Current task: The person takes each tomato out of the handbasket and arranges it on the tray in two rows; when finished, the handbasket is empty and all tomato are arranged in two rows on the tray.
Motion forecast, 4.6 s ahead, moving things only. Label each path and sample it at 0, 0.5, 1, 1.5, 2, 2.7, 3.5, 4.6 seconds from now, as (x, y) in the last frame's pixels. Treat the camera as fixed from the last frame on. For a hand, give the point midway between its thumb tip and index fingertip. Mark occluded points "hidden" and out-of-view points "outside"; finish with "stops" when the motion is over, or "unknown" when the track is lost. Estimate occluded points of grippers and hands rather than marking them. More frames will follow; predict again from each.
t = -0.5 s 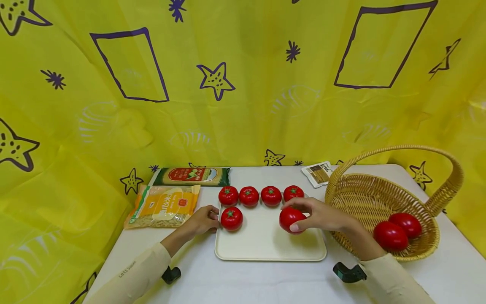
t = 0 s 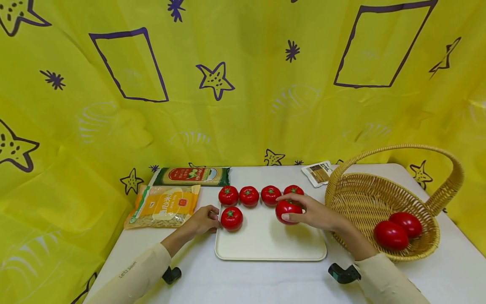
red tomato: (289, 212) (284, 215) (282, 214) (277, 215) (273, 216) (268, 216) (265, 215) (259, 220)
right hand: (284, 209) (281, 216) (276, 214) (273, 215) (269, 214) (264, 213) (260, 214) (257, 220)

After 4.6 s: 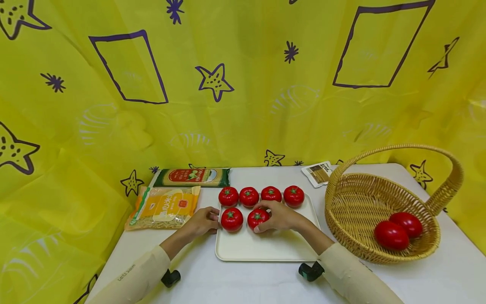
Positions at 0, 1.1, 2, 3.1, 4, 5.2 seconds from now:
right hand: (257, 221) (254, 220) (258, 219) (297, 223) (364, 209) (395, 207)

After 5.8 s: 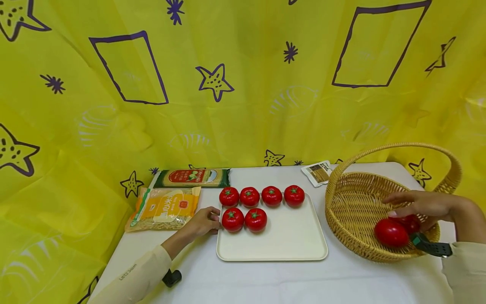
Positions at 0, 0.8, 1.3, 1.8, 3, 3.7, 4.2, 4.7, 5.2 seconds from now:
red tomato: (406, 223) (387, 209) (385, 209) (383, 206) (373, 197) (368, 204) (358, 207) (347, 210) (340, 214)
right hand: (393, 207) (385, 206) (384, 206) (380, 203) (370, 193) (365, 201) (354, 204) (344, 211) (335, 214)

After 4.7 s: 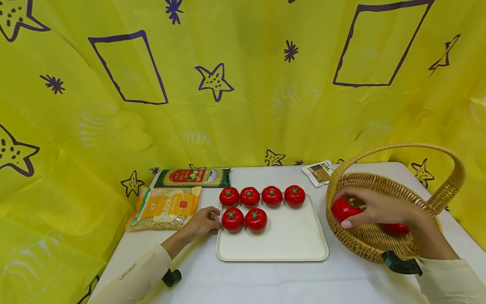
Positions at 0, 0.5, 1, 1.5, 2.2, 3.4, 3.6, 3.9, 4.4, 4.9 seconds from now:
red tomato: (347, 212) (340, 216) (333, 220) (320, 218) (306, 214) (292, 210) (290, 210) (288, 211) (285, 213) (283, 216)
right hand: (344, 212) (335, 215) (326, 219) (317, 220) (303, 215) (288, 210) (287, 210) (285, 211) (282, 213) (281, 215)

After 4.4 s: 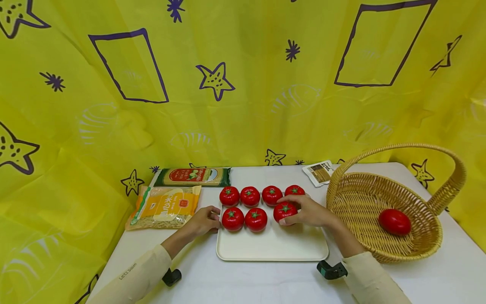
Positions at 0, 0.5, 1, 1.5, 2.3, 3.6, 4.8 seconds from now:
right hand: (282, 212) (281, 214) (280, 218) (280, 218) (281, 218) (294, 218) (354, 209)

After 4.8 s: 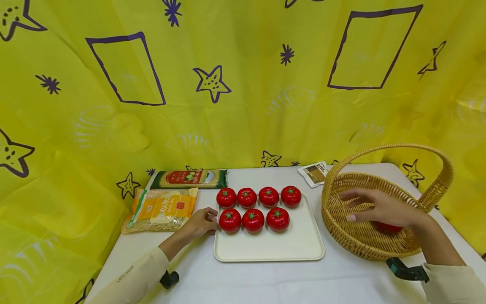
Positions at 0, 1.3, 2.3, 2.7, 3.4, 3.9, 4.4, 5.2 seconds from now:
red tomato: (387, 222) (387, 222) (387, 219) (386, 216) (374, 208) (368, 204) (363, 203) (361, 204)
right hand: (349, 208) (377, 207) (382, 213) (381, 210) (370, 203) (364, 201) (359, 200) (358, 203)

